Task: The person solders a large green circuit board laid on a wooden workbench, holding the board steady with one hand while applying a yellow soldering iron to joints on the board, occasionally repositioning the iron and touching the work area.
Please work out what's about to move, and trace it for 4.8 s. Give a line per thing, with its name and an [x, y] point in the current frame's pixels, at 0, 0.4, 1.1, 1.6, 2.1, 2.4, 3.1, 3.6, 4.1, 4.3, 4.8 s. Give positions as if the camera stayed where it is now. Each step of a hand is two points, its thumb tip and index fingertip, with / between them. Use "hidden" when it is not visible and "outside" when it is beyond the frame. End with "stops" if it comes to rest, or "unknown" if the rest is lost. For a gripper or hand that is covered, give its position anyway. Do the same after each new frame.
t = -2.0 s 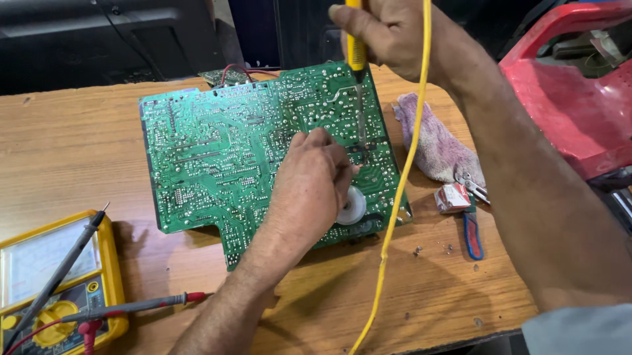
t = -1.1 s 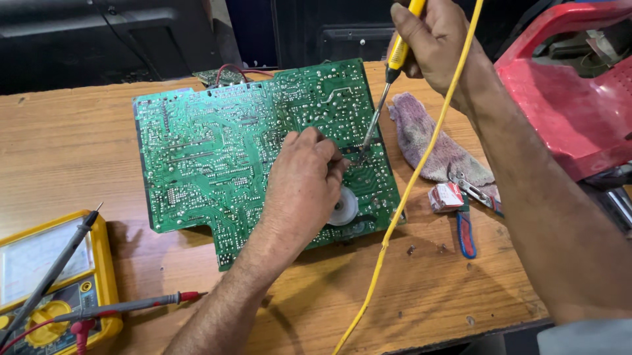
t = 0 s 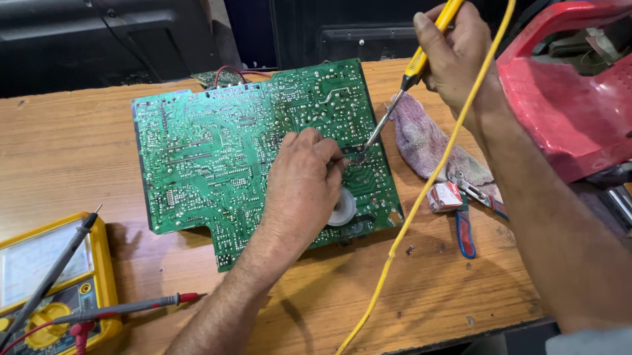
yellow soldering iron: [415, 67] [404, 63] [391, 60] [397, 64] [407, 63] [408, 62] [422, 66] [426, 63] [494, 144] [486, 159] [477, 164]
right hand: [419, 20]/[428, 23] [404, 13]/[412, 18] [387, 15]/[393, 15] [394, 19]/[408, 18] [412, 7]/[424, 7] [408, 10]/[418, 16] [433, 15]/[442, 20] [439, 4]/[448, 15] [537, 132]/[556, 125] [531, 154]/[550, 147] [514, 158]/[539, 154]

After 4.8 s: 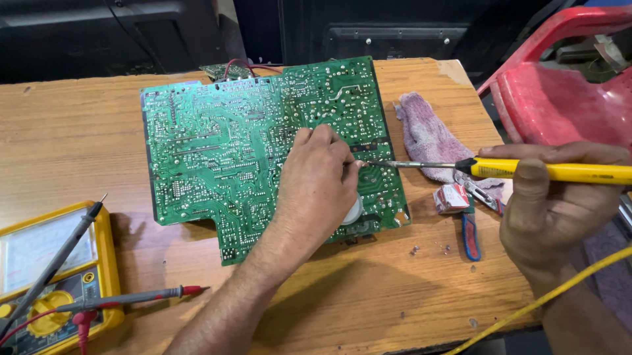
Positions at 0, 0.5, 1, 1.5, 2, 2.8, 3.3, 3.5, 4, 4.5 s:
yellow soldering iron: [486, 168] [480, 167] [473, 168] [471, 179] [508, 170] [443, 244] [387, 265] [373, 267] [364, 262] [350, 263]
left hand: [355, 165]/[347, 166] [356, 164]/[347, 167] [357, 165]/[347, 166] [358, 166]/[347, 169] [355, 159]/[344, 161] [348, 156]/[336, 162] [336, 154]/[327, 157] [334, 158]/[323, 157] [328, 160]/[318, 158] [328, 161]/[317, 159]
right hand: [525, 163]/[550, 160] [515, 163]/[544, 160] [505, 171]/[536, 159] [496, 186]/[537, 175] [562, 180]/[575, 164] [457, 270]/[466, 272] [376, 299]/[377, 290] [364, 311]/[356, 293] [354, 318]/[344, 287] [339, 314]/[324, 282]

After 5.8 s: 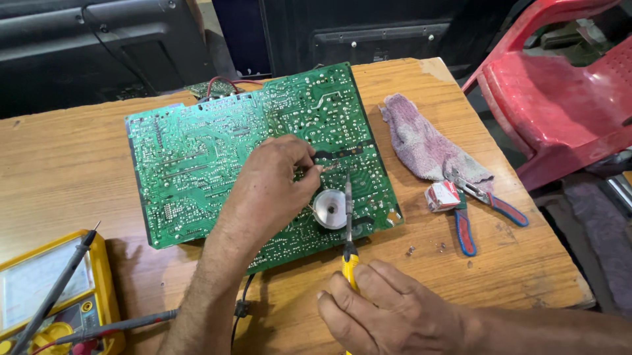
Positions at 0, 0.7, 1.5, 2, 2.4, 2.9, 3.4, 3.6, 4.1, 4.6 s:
yellow soldering iron: [351, 267] [354, 266] [476, 114] [455, 107] [449, 105] [441, 100] [444, 95] [445, 93] [436, 98] [410, 78]
right hand: [347, 320]/[329, 295] [354, 322]/[334, 292] [526, 65]/[511, 71] [480, 68]/[472, 81] [472, 65]/[465, 79] [454, 64]/[449, 66] [465, 51]/[460, 52] [466, 51]/[463, 50] [450, 59]/[445, 58] [414, 34]/[411, 42]

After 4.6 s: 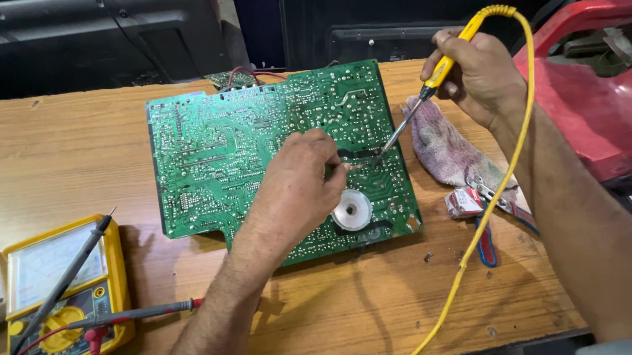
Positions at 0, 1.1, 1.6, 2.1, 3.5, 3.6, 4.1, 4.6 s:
yellow soldering iron: [434, 80] [447, 87] [450, 87] [445, 88] [451, 86] [451, 86] [455, 84] [452, 87]
right hand: [443, 35]/[438, 43] [459, 42]/[452, 45] [468, 39]/[459, 43] [460, 41]/[455, 41] [470, 38]/[465, 37] stops

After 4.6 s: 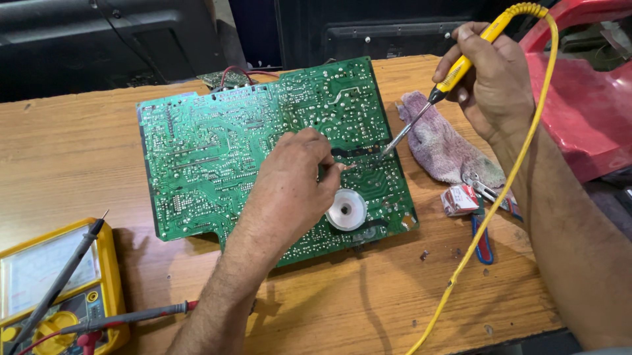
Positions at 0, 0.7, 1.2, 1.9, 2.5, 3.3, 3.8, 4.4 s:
yellow soldering iron: [447, 83] [459, 77] [466, 85] [463, 88] [452, 82] [455, 84] [456, 86] [461, 86]
left hand: [335, 168]/[323, 170] [344, 171]/[335, 174] [357, 169]/[345, 167] [357, 168]/[350, 165] [356, 172]/[347, 169] [357, 177]/[350, 172] [357, 172]/[350, 168] [358, 168]/[352, 165]
right hand: [467, 33]/[462, 32] [483, 25]/[476, 28] [507, 27]/[495, 32] [502, 27]/[492, 35] [478, 25]/[472, 42] [487, 25]/[476, 36] [490, 27]/[479, 36] [496, 26]/[483, 39]

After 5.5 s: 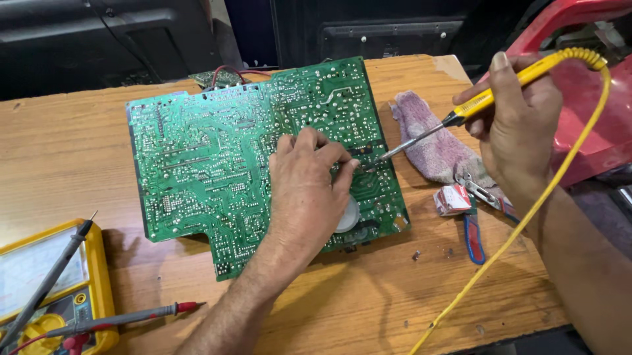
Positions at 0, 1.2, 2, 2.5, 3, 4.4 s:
yellow soldering iron: [467, 109] [495, 116] [477, 114] [461, 91] [456, 87] [449, 80]
right hand: [503, 61]/[497, 72] [548, 71]/[536, 86] [523, 63]/[513, 74] [489, 31]/[485, 40] [484, 22]/[482, 33] [477, 16]/[470, 27]

